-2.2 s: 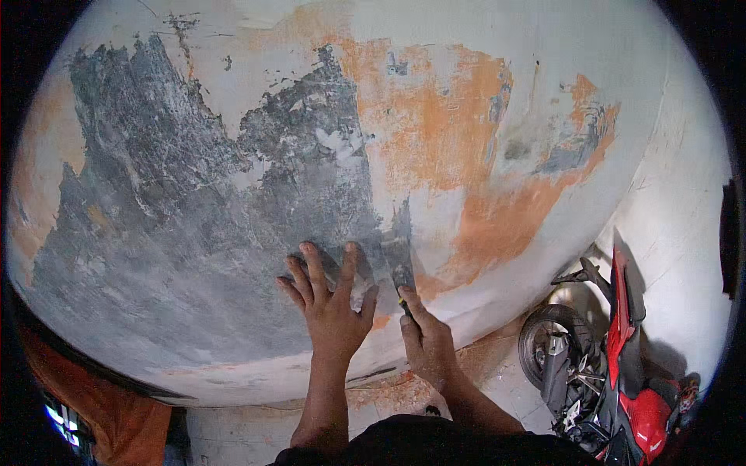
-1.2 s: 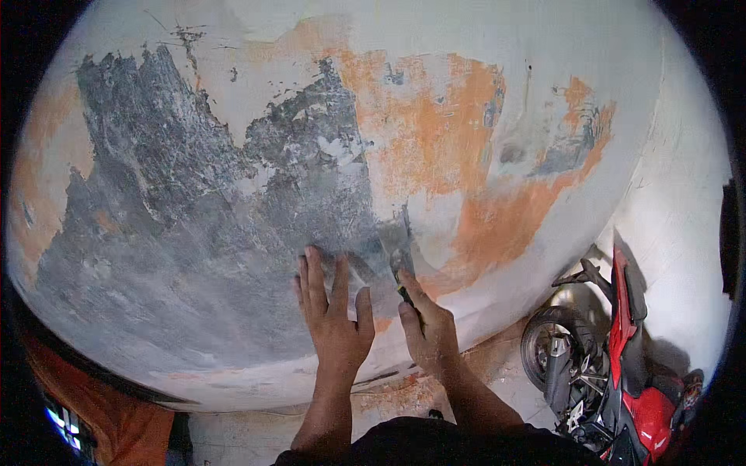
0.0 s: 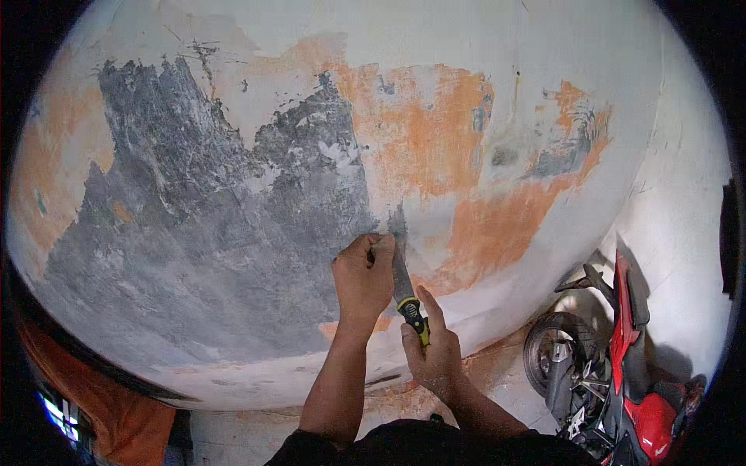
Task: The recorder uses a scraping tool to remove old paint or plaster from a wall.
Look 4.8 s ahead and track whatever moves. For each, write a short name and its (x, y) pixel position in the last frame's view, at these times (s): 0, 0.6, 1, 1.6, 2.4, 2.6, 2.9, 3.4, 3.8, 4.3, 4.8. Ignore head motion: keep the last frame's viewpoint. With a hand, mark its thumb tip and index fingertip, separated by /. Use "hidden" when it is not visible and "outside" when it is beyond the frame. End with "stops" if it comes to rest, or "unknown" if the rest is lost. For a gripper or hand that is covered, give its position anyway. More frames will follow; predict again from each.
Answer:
metal paint scraper with black and yellow handle: (404, 292) (414, 284) (396, 276) (396, 269) (399, 283) (386, 259) (391, 264) (397, 279) (397, 286) (388, 263) (399, 261)
left hand: (386, 237)/(385, 246) (349, 236)/(352, 237) (356, 267)/(327, 240) (361, 271)/(333, 239) (367, 273)/(337, 237) stops
right hand: (403, 330)/(425, 288) (415, 320)/(431, 283) (401, 319)/(405, 280) (401, 309)/(404, 268) (403, 320)/(404, 283) (395, 306)/(396, 265) (399, 309)/(398, 269) (398, 320)/(400, 279) (401, 321)/(403, 283) (396, 307)/(395, 264) (408, 306)/(405, 266)

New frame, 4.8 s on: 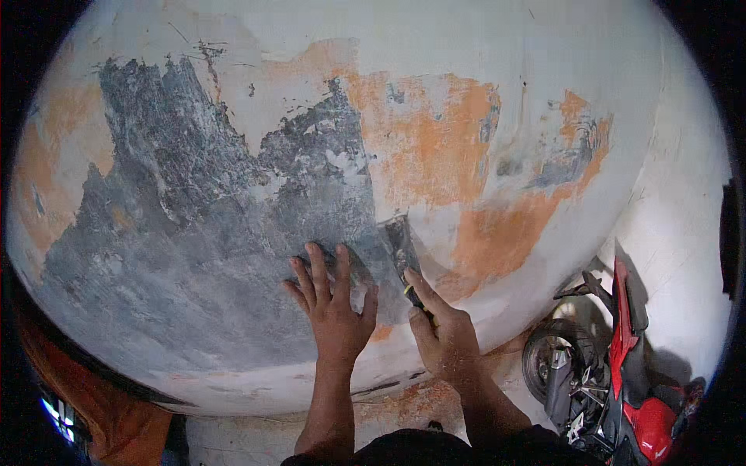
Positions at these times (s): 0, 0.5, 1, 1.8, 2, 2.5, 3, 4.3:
metal paint scraper with black and yellow handle: (406, 270) (411, 287) (408, 260) (397, 251) (404, 292) (398, 267) (396, 250) (404, 295)
right hand: (414, 316)/(411, 276) (415, 320)/(415, 282) (415, 303)/(412, 265) (406, 302)/(405, 258) (405, 323)/(407, 282) (398, 311)/(399, 268) (403, 305)/(403, 261) (409, 328)/(407, 290)

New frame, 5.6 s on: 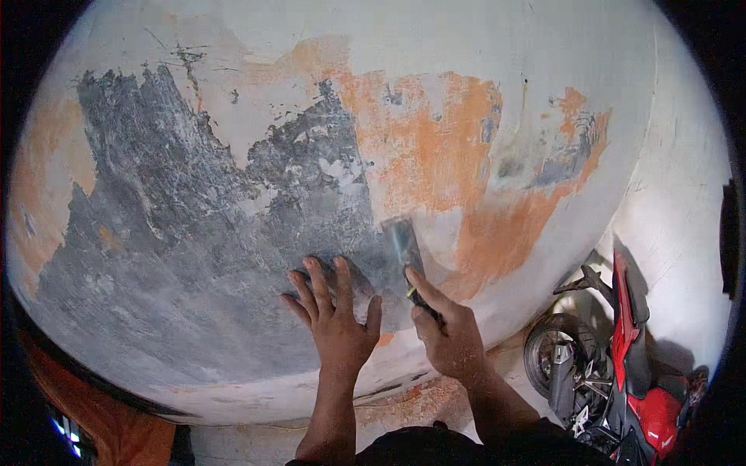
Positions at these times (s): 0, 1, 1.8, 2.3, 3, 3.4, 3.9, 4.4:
metal paint scraper with black and yellow handle: (409, 270) (416, 288) (422, 295) (423, 276) (418, 256) (420, 260) (422, 291) (419, 292)
right hand: (416, 311)/(414, 272) (417, 320)/(418, 283) (424, 325)/(423, 290) (427, 312)/(425, 278) (426, 299)/(421, 260) (426, 304)/(421, 265) (426, 323)/(420, 288) (426, 324)/(417, 289)

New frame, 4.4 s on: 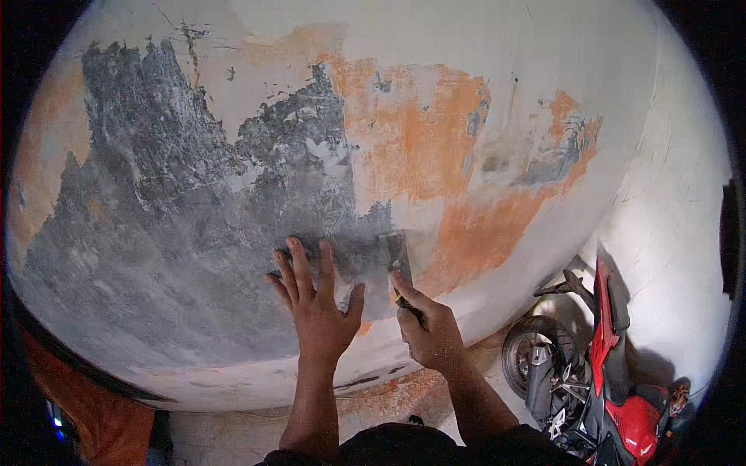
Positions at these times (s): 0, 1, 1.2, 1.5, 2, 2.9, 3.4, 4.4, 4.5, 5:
metal paint scraper with black and yellow handle: (399, 280) (401, 286) (404, 272) (404, 258) (406, 266) (397, 271) (382, 233) (374, 270) (375, 252) (381, 276)
right hand: (404, 311)/(397, 276) (407, 308)/(400, 276) (411, 303)/(401, 271) (410, 297)/(402, 261) (406, 304)/(400, 269) (401, 295)/(391, 255) (392, 282)/(378, 236) (379, 304)/(373, 261) (380, 295)/(372, 250) (384, 305)/(376, 264)

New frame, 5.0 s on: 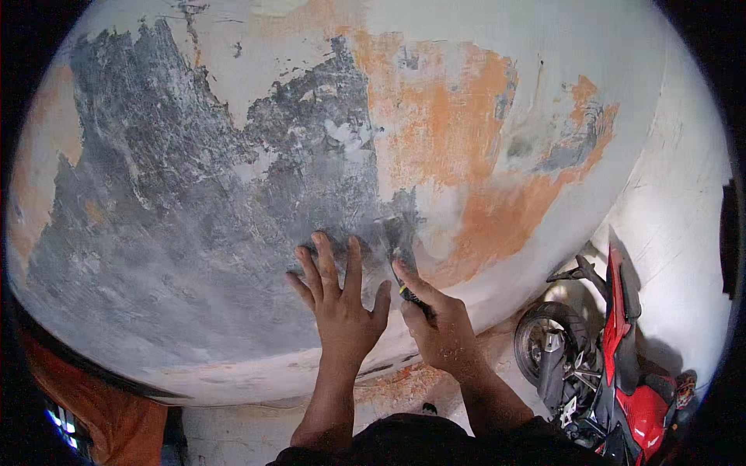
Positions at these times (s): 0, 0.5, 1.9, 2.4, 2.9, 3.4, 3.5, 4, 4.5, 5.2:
metal paint scraper with black and yellow handle: (401, 268) (399, 238) (390, 256) (381, 239) (389, 268) (391, 252) (392, 253) (391, 250) (386, 249) (380, 240)
left hand: (378, 283)/(350, 239) (406, 313)/(378, 264) (411, 296)/(383, 257) (409, 285)/(380, 245) (408, 305)/(381, 267) (414, 297)/(387, 252) (414, 298)/(388, 254) (411, 295)/(384, 252) (407, 294)/(382, 250) (404, 283)/(377, 240)
right hand: (404, 299)/(396, 256) (405, 282)/(394, 240) (419, 194)/(395, 163) (419, 191)/(394, 163) (418, 195)/(395, 165) (417, 198)/(400, 159) unknown

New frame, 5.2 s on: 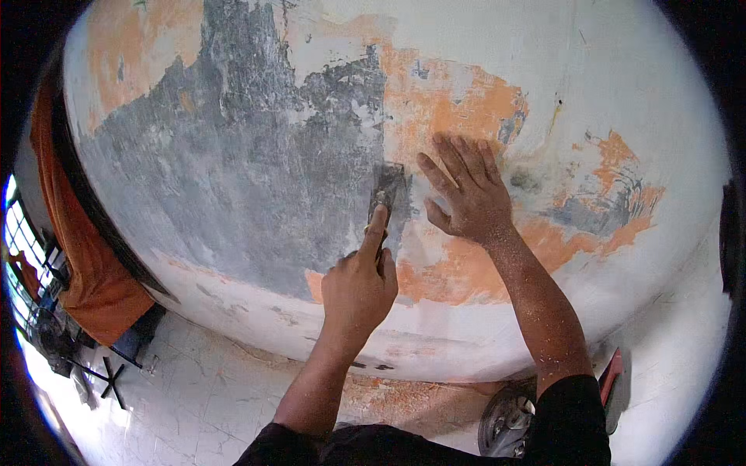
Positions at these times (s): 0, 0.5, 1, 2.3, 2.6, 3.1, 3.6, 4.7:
metal paint scraper with black and yellow handle: (381, 213) (384, 216) (385, 219) (384, 222) (382, 215) (384, 210) (385, 228) (399, 226)
left hand: (386, 259)/(379, 212) (388, 260)/(381, 212) (389, 261)/(380, 212) (388, 266)/(382, 221) (387, 261)/(381, 215) (388, 256)/(380, 208) (392, 263)/(383, 217) (404, 266)/(396, 220)

